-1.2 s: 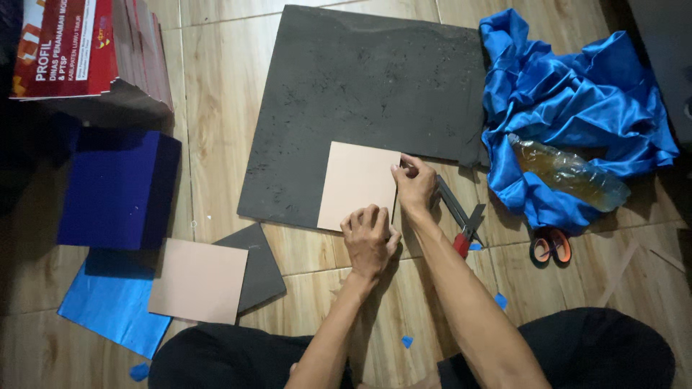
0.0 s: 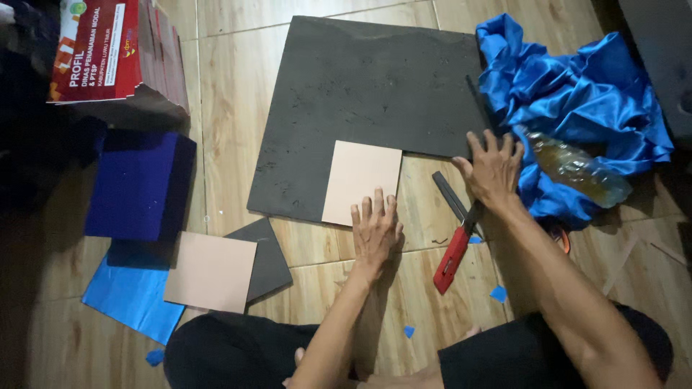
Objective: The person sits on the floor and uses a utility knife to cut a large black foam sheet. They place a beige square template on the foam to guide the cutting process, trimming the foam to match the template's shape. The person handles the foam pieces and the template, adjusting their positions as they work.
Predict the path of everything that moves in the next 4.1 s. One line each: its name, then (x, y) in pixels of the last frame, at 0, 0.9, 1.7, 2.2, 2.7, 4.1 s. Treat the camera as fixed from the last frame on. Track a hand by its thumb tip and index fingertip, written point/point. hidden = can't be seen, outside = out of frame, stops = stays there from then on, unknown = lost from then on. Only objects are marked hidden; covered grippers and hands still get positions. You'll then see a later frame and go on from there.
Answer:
large black foam sheet: (373, 110) (359, 144) (372, 150) (370, 144) stops
beige square template: (362, 184) (314, 194) (312, 184) (311, 181) stops
red utility knife: (453, 255) (453, 255) (453, 255) (453, 255) (453, 255) (431, 311)
left hand: (399, 226)/(391, 197) (318, 243)/(333, 217) (308, 225)/(308, 208) (308, 223)/(301, 206) (304, 224)/(301, 209) (339, 185)/(333, 172)
right hand: (456, 158)/(472, 134) (420, 237)/(438, 220) (361, 194)/(354, 194) (353, 191)/(352, 189) (356, 192)/(353, 190) (424, 290)/(447, 299)

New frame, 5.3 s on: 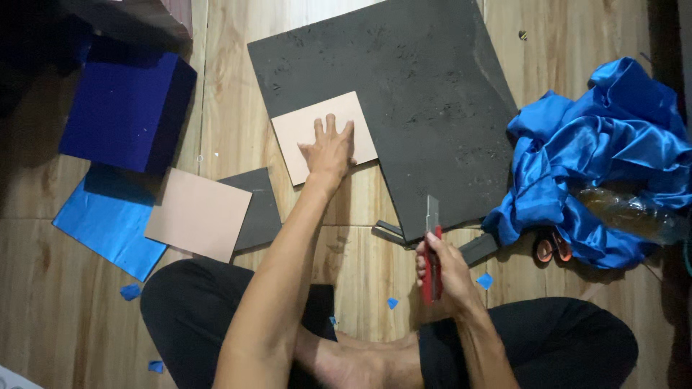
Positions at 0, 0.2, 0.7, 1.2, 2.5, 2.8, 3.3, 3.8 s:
red utility knife: (431, 259) (421, 232) (376, 116) (370, 114) (384, 157) (389, 182) (387, 132) (369, 114)
right hand: (429, 234)/(416, 250) (421, 208)/(412, 223) (367, 116)/(380, 124) (362, 115)/(374, 123) (378, 165)/(390, 165) (385, 190)/(397, 191) (375, 137)/(389, 146) (359, 117)/(374, 123)

